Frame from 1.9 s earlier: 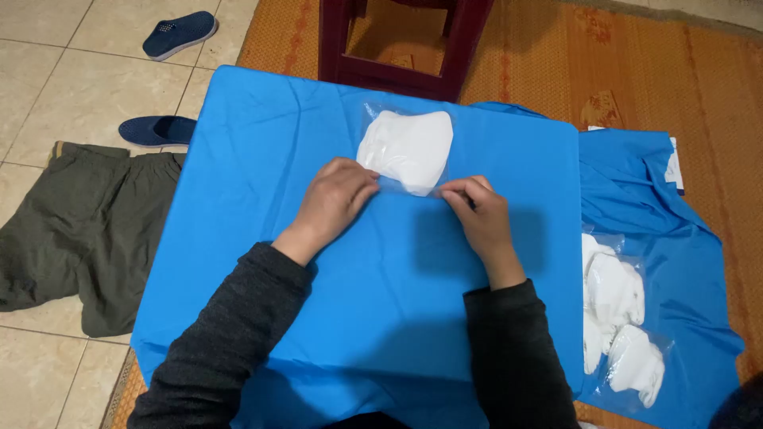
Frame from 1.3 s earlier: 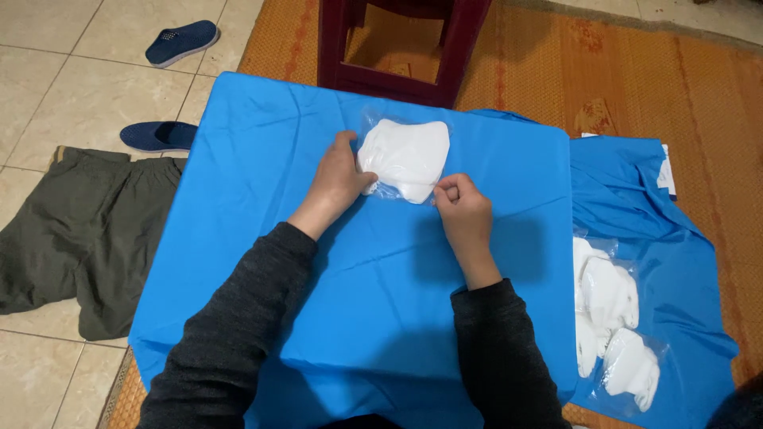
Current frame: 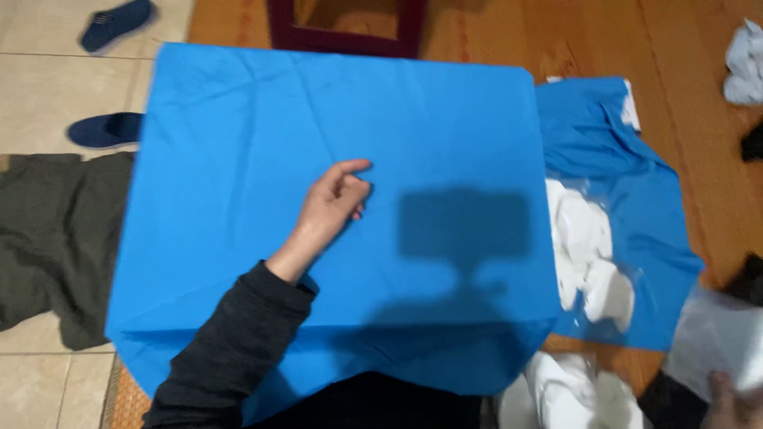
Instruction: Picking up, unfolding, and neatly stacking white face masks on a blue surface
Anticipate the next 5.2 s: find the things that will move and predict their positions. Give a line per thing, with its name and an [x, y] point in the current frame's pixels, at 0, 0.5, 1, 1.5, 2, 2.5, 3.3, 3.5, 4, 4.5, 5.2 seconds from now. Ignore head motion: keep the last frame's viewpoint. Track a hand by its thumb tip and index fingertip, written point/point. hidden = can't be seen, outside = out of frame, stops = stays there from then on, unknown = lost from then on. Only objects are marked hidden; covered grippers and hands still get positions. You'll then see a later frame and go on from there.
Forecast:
sealed pack of white masks: [719, 342] [589, 402] outside outside outside hidden hidden hidden hidden hidden hidden
clear plastic bag: [568, 274] [568, 274] [568, 274] [568, 274] [568, 274] [564, 282] [665, 242] [539, 177] [396, 148] [348, 63] [246, 127]
bundle of white masks: [568, 276] [568, 276] [568, 276] [568, 276] [568, 276] [567, 282] [662, 252] [537, 191] [393, 167] [365, 172] [471, 133]
left hand: [367, 184]/[370, 166] [370, 186]/[375, 170] [367, 190]/[374, 175] [366, 193]/[371, 177] [367, 194]/[373, 179] [363, 196]/[371, 177] [365, 192]/[371, 177] [384, 186]/[390, 174] [358, 121]/[364, 114] [281, 39]/[282, 38] [208, 75]/[162, 34]
right hand: [716, 365]/[759, 367] [560, 414]/[555, 380] outside/[532, 417] outside/[565, 397] [581, 380]/[595, 343] [532, 292]/[554, 275] [677, 297]/[680, 247] [564, 224]/[556, 194] [423, 164]/[419, 134] [388, 179]/[388, 134] [515, 134]/[542, 109]

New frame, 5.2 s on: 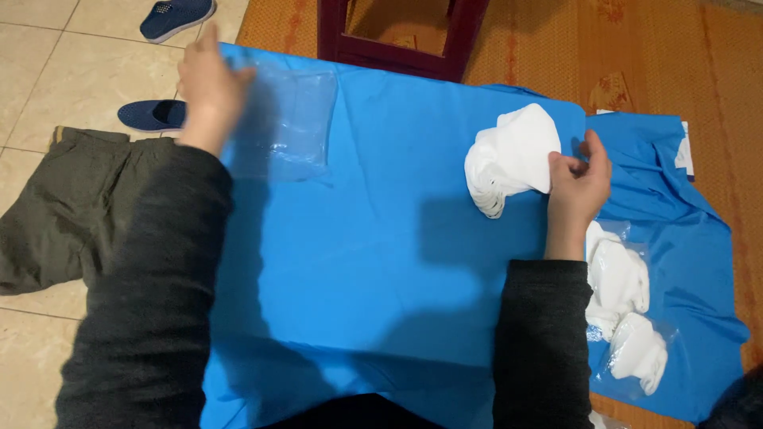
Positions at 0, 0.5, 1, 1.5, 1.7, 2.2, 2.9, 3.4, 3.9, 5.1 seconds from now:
white face mask: hidden hidden hidden [543, 140] [546, 141] [550, 139] [432, 152] [429, 153] stops
left hand: [251, 66]/[212, 23] [415, 185]/[415, 142] [402, 171]/[406, 146] [399, 169]/[403, 147] [398, 168]/[402, 146] [397, 165]/[401, 146] [390, 161]/[386, 127] [375, 157]/[386, 144] [382, 164]/[385, 146] [381, 157]/[387, 145]
right hand: [557, 155]/[591, 132] [538, 164]/[588, 124] [559, 159]/[584, 147] [566, 161]/[587, 140] [572, 160]/[589, 138] [583, 154]/[586, 153] [468, 168]/[477, 137] [461, 170]/[452, 156] [497, 157]/[494, 150] [576, 156]/[577, 152]

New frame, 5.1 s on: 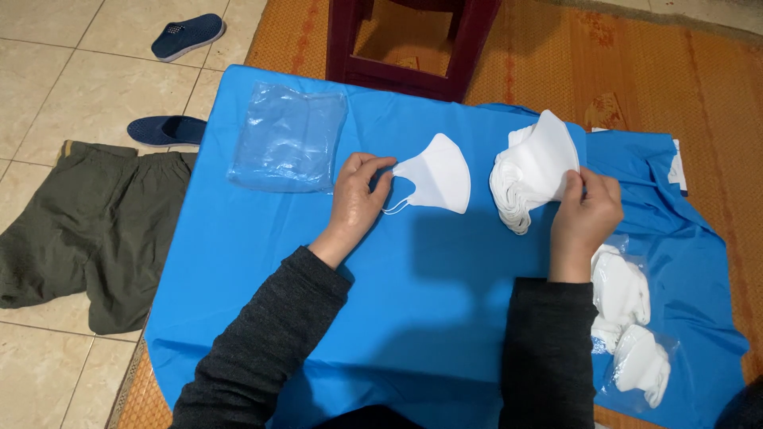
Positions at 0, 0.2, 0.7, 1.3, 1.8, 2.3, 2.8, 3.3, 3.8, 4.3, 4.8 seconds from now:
white face mask: [544, 156] [545, 152] [447, 164] [437, 172] [439, 174] [439, 174] [439, 174] [439, 174] [439, 174] [439, 174] hidden
white face mask: hidden hidden [542, 162] [542, 162] [542, 162] [542, 158] [542, 158] [540, 159] [540, 158] [527, 156] [447, 165]
left hand: [387, 174]/[393, 162] [392, 172]/[395, 158] [401, 181]/[394, 142] [385, 183]/[394, 165] [394, 178]/[393, 162] [393, 178]/[393, 162] [393, 178]/[393, 162] [392, 178]/[392, 162] [392, 179]/[392, 163] [401, 174]/[400, 158] [402, 179]/[401, 146]
right hand: [575, 173]/[576, 170] [575, 174]/[577, 169] [475, 191]/[488, 155] [469, 189]/[463, 176] [554, 179]/[592, 159] [550, 185]/[583, 170] [548, 187]/[582, 165] [548, 187]/[579, 161] [564, 181]/[575, 173] [559, 175]/[562, 166] [478, 189]/[490, 156]

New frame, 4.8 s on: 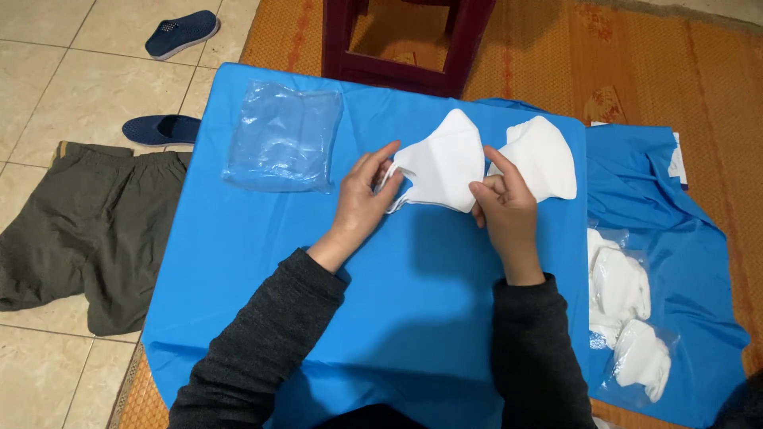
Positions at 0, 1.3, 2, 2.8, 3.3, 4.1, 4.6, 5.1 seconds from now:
white face mask: [541, 157] [539, 155] [537, 153] [440, 163] [435, 170] stops
left hand: [398, 175]/[396, 142] [394, 180]/[391, 161] [396, 178]/[393, 160] [389, 174]/[389, 143] [383, 183]/[392, 161] [394, 174]/[391, 157] stops
right hand: [475, 184]/[487, 150] [541, 177]/[582, 160] [571, 167]/[573, 165] [473, 184]/[482, 157] [464, 186]/[459, 171] [547, 181]/[592, 160] [542, 184]/[578, 158] [546, 180]/[571, 158]

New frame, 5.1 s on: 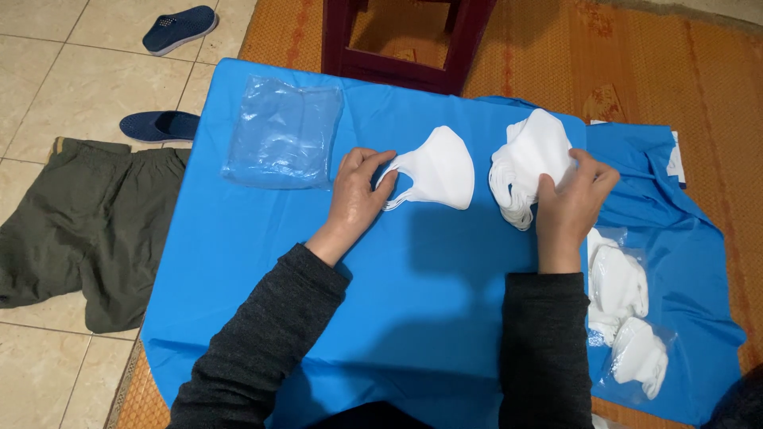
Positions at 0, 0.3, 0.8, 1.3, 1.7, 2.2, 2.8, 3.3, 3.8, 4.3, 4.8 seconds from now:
white face mask: [538, 151] [529, 154] [447, 159] [439, 166] [437, 167] [437, 168] [437, 168] [437, 168] [437, 168] [437, 168] hidden
white face mask: hidden hidden [541, 156] [541, 156] [541, 156] [541, 156] [538, 152] [536, 152] [535, 154] [496, 160] [444, 164]
left hand: [393, 172]/[393, 154] [399, 171]/[394, 151] [407, 180]/[401, 141] [388, 173]/[394, 150] [386, 181]/[392, 160] [397, 175]/[393, 155] [395, 176]/[393, 156] [394, 175]/[394, 157] [395, 177]/[393, 158] [416, 186]/[395, 129] [392, 172]/[394, 143]
right hand: [547, 178]/[572, 155] [564, 163]/[568, 161] [473, 183]/[483, 156] [471, 180]/[469, 160] [465, 184]/[461, 168] [561, 175]/[589, 151] [552, 183]/[584, 147] [550, 182]/[575, 147] [553, 178]/[572, 150] [532, 171]/[537, 163] [477, 178]/[482, 156]

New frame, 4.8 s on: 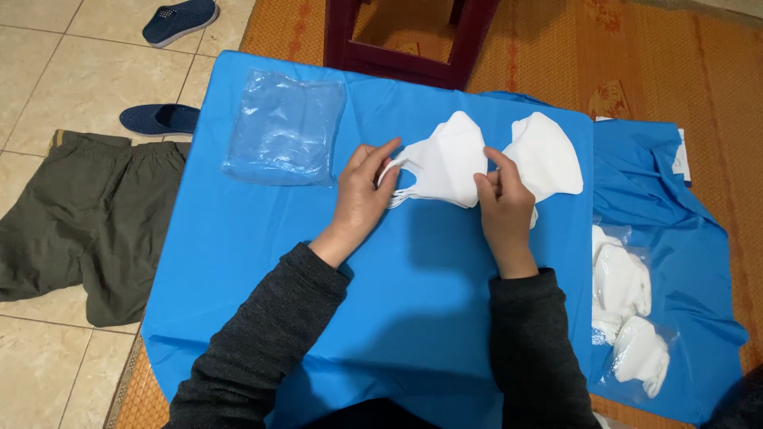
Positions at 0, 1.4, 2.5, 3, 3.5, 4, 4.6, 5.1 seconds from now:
white face mask: [547, 154] [542, 150] [539, 151] [538, 146] [454, 150] [442, 163] stops
right hand: [481, 175]/[487, 152] [552, 178]/[582, 162] [557, 173]/[575, 153] [581, 164]/[582, 161] [485, 177]/[498, 145] [472, 179]/[465, 163] [547, 171]/[575, 145] [542, 176]/[581, 153]

